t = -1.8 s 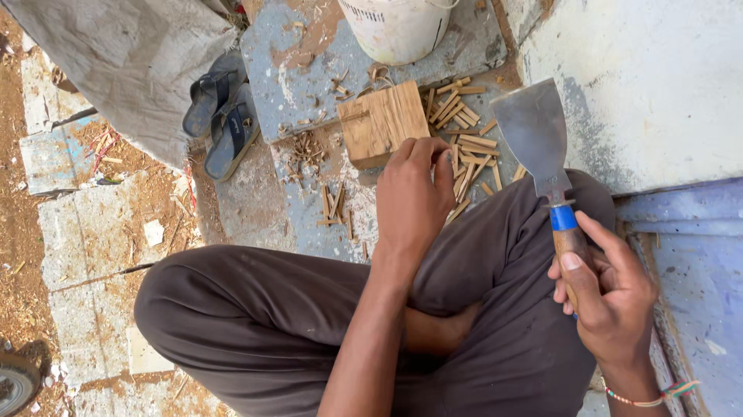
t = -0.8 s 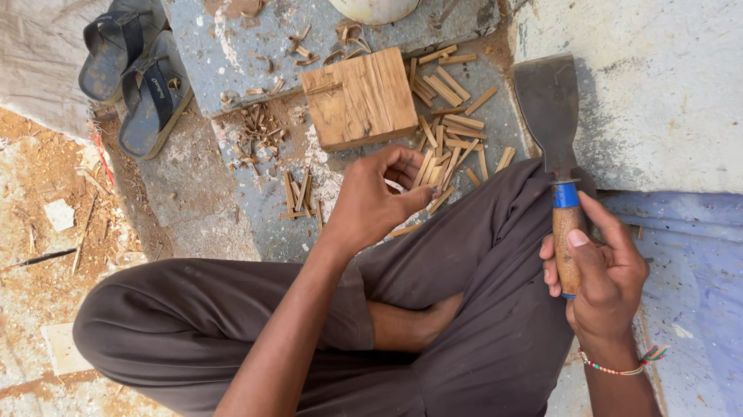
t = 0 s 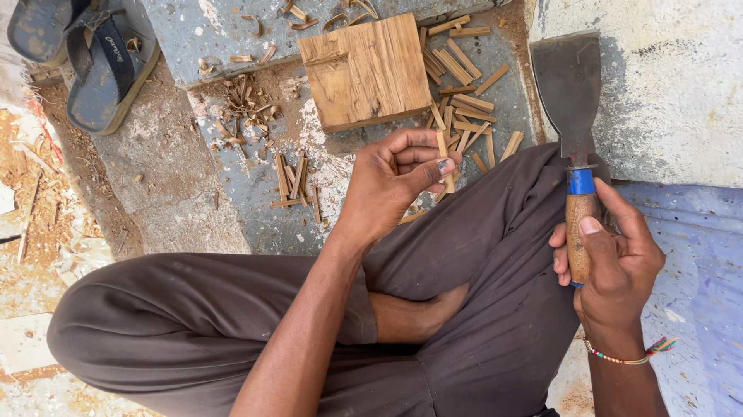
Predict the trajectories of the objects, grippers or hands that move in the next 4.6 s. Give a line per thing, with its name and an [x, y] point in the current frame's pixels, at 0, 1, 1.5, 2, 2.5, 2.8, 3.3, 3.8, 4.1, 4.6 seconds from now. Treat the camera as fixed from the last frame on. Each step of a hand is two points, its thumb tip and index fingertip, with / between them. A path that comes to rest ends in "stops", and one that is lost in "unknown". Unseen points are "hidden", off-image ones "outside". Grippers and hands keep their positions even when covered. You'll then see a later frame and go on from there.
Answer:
thin pale wooden stick: [445, 160] [329, 176] [285, 183] stops
flat wooden stick: hidden hidden hidden hidden hidden hidden [477, 120] [415, 153] [421, 135] [337, 102]
left hand: [441, 164]/[444, 139] [313, 159]/[299, 159] [456, 115]/[470, 105] [454, 106]/[453, 113] [449, 121]/[454, 113] [456, 105]/[455, 108] [473, 134]/[474, 121] [420, 154]/[418, 141] [422, 153]/[418, 120] [337, 112]/[329, 94]

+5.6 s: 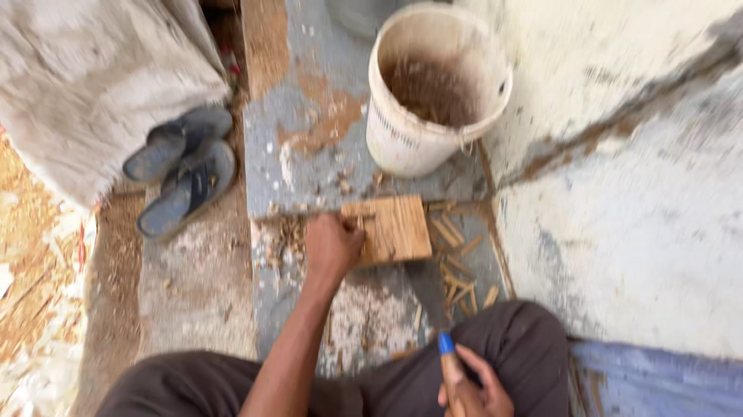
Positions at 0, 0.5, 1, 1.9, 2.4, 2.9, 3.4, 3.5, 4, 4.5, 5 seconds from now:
wide-blade chisel with wooden handle and blue collar: [442, 327] [430, 327] [418, 327] [388, 344] [386, 338] [382, 344] [386, 344] [385, 338] [384, 324] [393, 319] [393, 316]
left hand: [357, 230]/[353, 232] [365, 228]/[356, 227] [365, 223]/[358, 225] [371, 349]/[374, 308] [367, 346]/[373, 317] [365, 344]/[375, 316] [369, 344]/[377, 324] [369, 337]/[377, 319] [369, 326]/[381, 293] [375, 323]/[387, 295] [374, 318]/[384, 290]

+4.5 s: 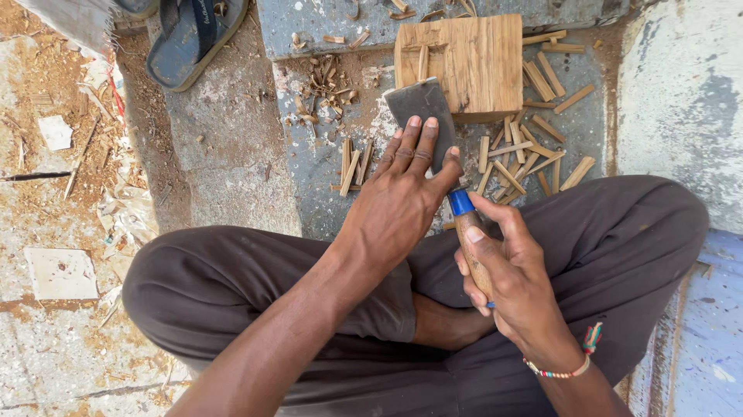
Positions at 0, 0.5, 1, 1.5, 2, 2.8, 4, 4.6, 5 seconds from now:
wide-blade chisel with wooden handle and blue collar: [453, 183] [453, 180] [449, 171] [465, 155] [470, 214] [451, 178] [606, 202] stops
flat wooden stick: [423, 66] [423, 66] [423, 66] [423, 66] [423, 66] [423, 66] [399, 59] [421, 59] [415, 67]
left hand: [429, 187]/[447, 153] [428, 181]/[444, 147] [427, 179]/[446, 141] [435, 163]/[455, 125] [443, 217]/[457, 180] [419, 182]/[450, 145] [389, 66]/[379, 52] [411, 71]/[418, 45] [407, 66]/[439, 21]
right hand: [469, 232]/[466, 200] [468, 231]/[464, 194] [467, 223]/[461, 191] [482, 208]/[478, 172] [488, 269]/[484, 227] [469, 215]/[464, 184] [619, 263]/[620, 221] stops

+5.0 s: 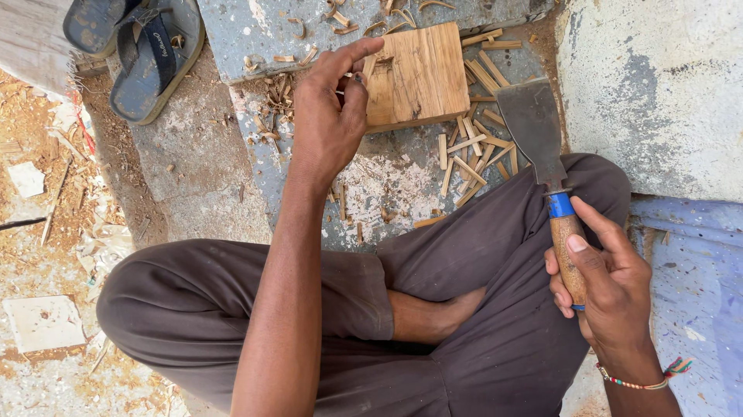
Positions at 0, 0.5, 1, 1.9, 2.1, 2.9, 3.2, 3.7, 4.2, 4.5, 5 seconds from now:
wide-blade chisel with wooden handle and blue collar: [555, 185] [554, 184] [554, 183] [553, 184] [553, 185] [553, 183] [553, 180] [430, 209] [406, 205] [407, 206] [411, 214]
flat wooden stick: [358, 79] [363, 89] [324, 62] [354, 85] [361, 84] [373, 87] [374, 85] [367, 83] stops
left hand: [351, 79]/[374, 35] [352, 79]/[371, 38] [323, 65]/[319, 54] [351, 76]/[340, 55] [357, 80]/[350, 59] [365, 90]/[359, 91] [360, 78]/[360, 87] [389, 202]/[390, 161] [381, 208]/[386, 174] [378, 200]/[390, 174] [373, 206]/[386, 180]
right hand: [573, 240]/[572, 201] [573, 239]/[572, 200] [572, 238]/[572, 199] [573, 239]/[572, 200] [571, 240]/[571, 201] [572, 237]/[571, 199] [572, 235]/[572, 196] [449, 267]/[450, 221] [426, 260]/[423, 214] [426, 256]/[422, 216] [431, 259]/[426, 228]

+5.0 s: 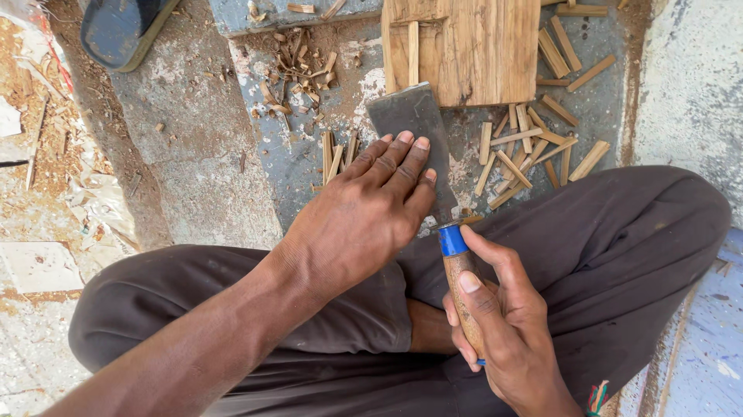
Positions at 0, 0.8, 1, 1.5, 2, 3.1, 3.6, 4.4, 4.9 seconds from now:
wide-blade chisel with wooden handle and blue collar: [446, 217] [438, 174] [436, 186] [450, 124] [466, 139] [459, 186] [454, 128] [673, 196] [668, 198]
flat wooden stick: [413, 53] [413, 53] [413, 53] [413, 53] [413, 53] [413, 53] [422, 45] [431, 36] [415, 40]
left hand: [401, 203]/[419, 173] [403, 186]/[436, 147] [403, 206]/[437, 165] [405, 150]/[445, 105] [422, 166]/[463, 115] [431, 212]/[453, 166] [433, 146]/[455, 112] [428, 46]/[416, 22] [397, 62]/[398, 29]
right hand: [466, 276]/[459, 230] [457, 235]/[452, 186] [454, 248]/[448, 201] [469, 185]/[458, 147] [483, 202]/[478, 153] [489, 242]/[472, 200] [484, 185]/[469, 143] [683, 271]/[685, 221] [683, 267]/[683, 218]

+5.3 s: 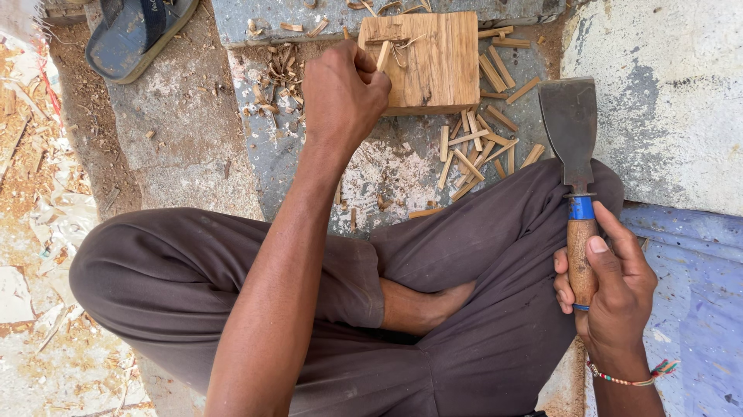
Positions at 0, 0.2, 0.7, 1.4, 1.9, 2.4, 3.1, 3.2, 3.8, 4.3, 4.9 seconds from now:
wide-blade chisel with wooden handle and blue collar: [579, 186] [579, 187] [580, 188] [577, 188] [409, 204] [402, 194] [404, 198] [406, 201] [402, 159] [406, 167] [428, 182]
flat wooden stick: [383, 58] [407, 40] [335, 46] [383, 67] stops
left hand: [370, 72]/[368, 69] [387, 64]/[387, 61] [331, 68]/[327, 67] [369, 50]/[371, 69] [390, 168]/[388, 125] [386, 198]/[400, 165] [373, 210]/[407, 172] [371, 213]/[407, 171] [376, 172]/[402, 134] [378, 171]/[404, 132] [410, 196]/[425, 158]
right hand: [595, 239]/[593, 204] [597, 238]/[594, 204] [598, 238]/[594, 204] [579, 244]/[588, 204] [423, 261]/[424, 216] [414, 250]/[413, 205] [424, 252]/[420, 215] [425, 254]/[422, 219] [418, 210]/[414, 172] [419, 201]/[413, 173] [445, 233]/[440, 195]

